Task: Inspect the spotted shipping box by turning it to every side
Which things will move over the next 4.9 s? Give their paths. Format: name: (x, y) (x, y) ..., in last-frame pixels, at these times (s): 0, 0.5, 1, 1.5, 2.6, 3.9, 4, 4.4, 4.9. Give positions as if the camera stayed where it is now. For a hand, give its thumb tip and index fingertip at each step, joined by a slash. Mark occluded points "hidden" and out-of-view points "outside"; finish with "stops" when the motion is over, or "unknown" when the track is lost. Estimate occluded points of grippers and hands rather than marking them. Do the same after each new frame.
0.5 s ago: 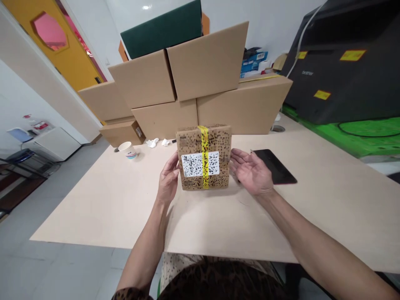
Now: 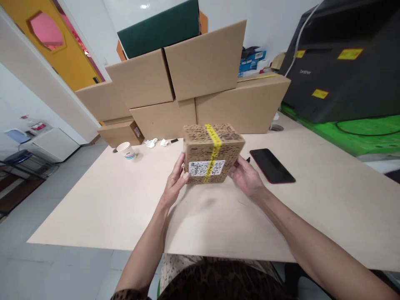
spotted cardboard box with yellow tape: (211, 153) (212, 151) (217, 162) (203, 162) (207, 156) (208, 174) (208, 176) (201, 164) (204, 158)
right hand: (236, 154)/(228, 153) (235, 155)/(224, 157) (247, 152)/(232, 155) unknown

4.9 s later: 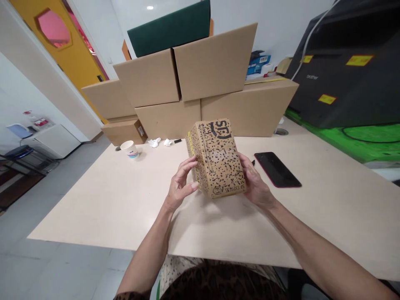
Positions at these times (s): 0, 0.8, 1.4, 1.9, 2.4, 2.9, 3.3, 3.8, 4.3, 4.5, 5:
spotted cardboard box with yellow tape: (216, 158) (207, 157) (183, 185) stops
black smartphone with red case: (277, 169) (277, 169) (269, 163) (269, 163) (220, 166) (209, 166) (206, 166) (234, 159) (271, 166) (269, 168) (268, 170)
left hand: (197, 185)/(197, 164) (196, 172)/(162, 151) (184, 169)/(161, 149) (239, 196)/(232, 174) (224, 177)/(212, 158) (211, 178)/(198, 158) (209, 177)/(195, 160) (217, 181)/(204, 159) (230, 190)/(226, 168) (229, 190)/(225, 169) (200, 181)/(193, 165)
right hand: (245, 166)/(231, 153) (207, 195)/(198, 186) (259, 166)/(275, 163) (263, 154)/(271, 156) (226, 163)/(227, 150) (220, 161)/(218, 152) (218, 161)/(214, 151) (240, 156)/(242, 147) (275, 162)/(277, 159) (273, 164)/(274, 161) (274, 166)/(272, 163)

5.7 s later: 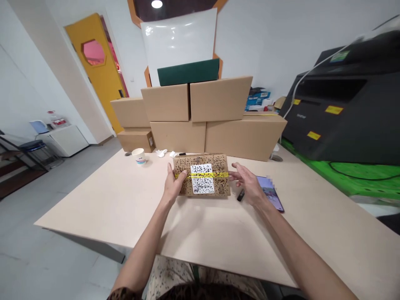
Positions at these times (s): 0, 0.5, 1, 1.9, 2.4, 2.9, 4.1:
spotted cardboard box with yellow tape: (201, 176) (205, 164) (211, 165) (206, 166) (227, 165) (229, 165) (216, 162)
left hand: (186, 169)/(169, 162) (189, 173)/(186, 165) (182, 171)/(177, 160) (186, 173)/(192, 168) (195, 180)/(190, 167) (188, 176)/(190, 174) (173, 167)/(180, 165)
right hand: (235, 164)/(230, 165) (232, 173)/(228, 170) (243, 170)/(236, 166) (221, 181)/(221, 177) (239, 176)/(227, 172) (253, 166)/(246, 163) (250, 170)/(242, 167)

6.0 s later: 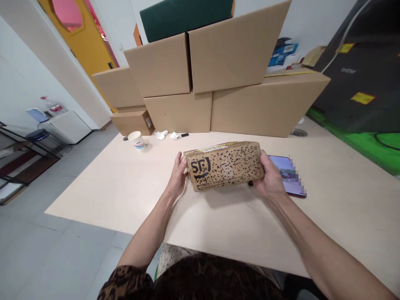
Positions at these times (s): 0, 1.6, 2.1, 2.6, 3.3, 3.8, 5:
spotted cardboard box with yellow tape: (224, 166) (215, 157) (225, 163) (237, 146) (225, 170) (229, 182) (219, 167)
left hand: (184, 157)/(184, 152) (175, 153)/(180, 147) (186, 157)/(184, 151) (190, 158)/(199, 161) (194, 170)/(196, 151) (195, 169)/(190, 154) (178, 151)/(191, 153)
right hand: (261, 151)/(253, 152) (248, 162)/(240, 155) (259, 154)/(257, 151) (245, 171)/(251, 147) (246, 169)/(242, 153) (242, 170)/(233, 168) (246, 166)/(244, 158)

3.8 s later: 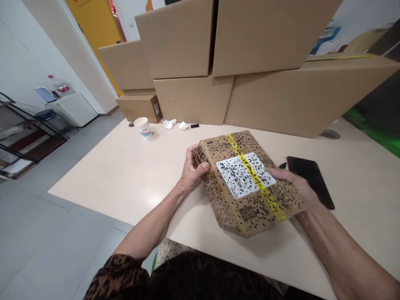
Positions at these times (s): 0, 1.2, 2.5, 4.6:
spotted cardboard box with yellow tape: (248, 182) (236, 164) (246, 145) (243, 159)
black smartphone with red case: (311, 181) (311, 181) (311, 181) (303, 173)
left hand: (209, 164)/(201, 146) (189, 142)/(201, 146) (210, 161)/(212, 150) (214, 176)/(184, 138)
right hand: (263, 170)/(250, 166) (271, 167)/(266, 156) (281, 153)/(268, 159) (300, 173)/(312, 174)

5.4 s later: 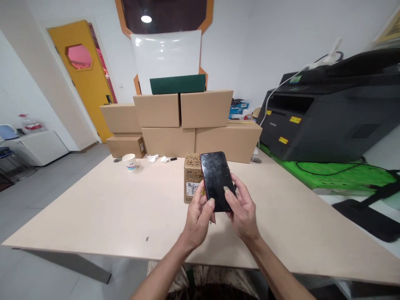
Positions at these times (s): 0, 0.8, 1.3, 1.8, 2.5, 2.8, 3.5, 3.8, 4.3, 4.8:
spotted cardboard box with yellow tape: (194, 178) (194, 178) (194, 178) (194, 178) (194, 178) (194, 178) (207, 172) (208, 169) (197, 161) (202, 157)
black smartphone with red case: (218, 181) (209, 173) (209, 172) (249, 176) (241, 188) (239, 191) (241, 188) stops
left hand: (213, 200)/(207, 179) (204, 189)/(198, 170) (205, 187)/(198, 168) (197, 191)/(192, 172) (185, 189)/(179, 175) (183, 186)/(177, 176) (185, 186)/(168, 167) (183, 176)/(169, 159) (187, 176)/(180, 163) (183, 180)/(173, 165)
right hand: (226, 189)/(227, 173) (213, 178)/(216, 164) (215, 177)/(218, 162) (254, 180)/(260, 172) unknown

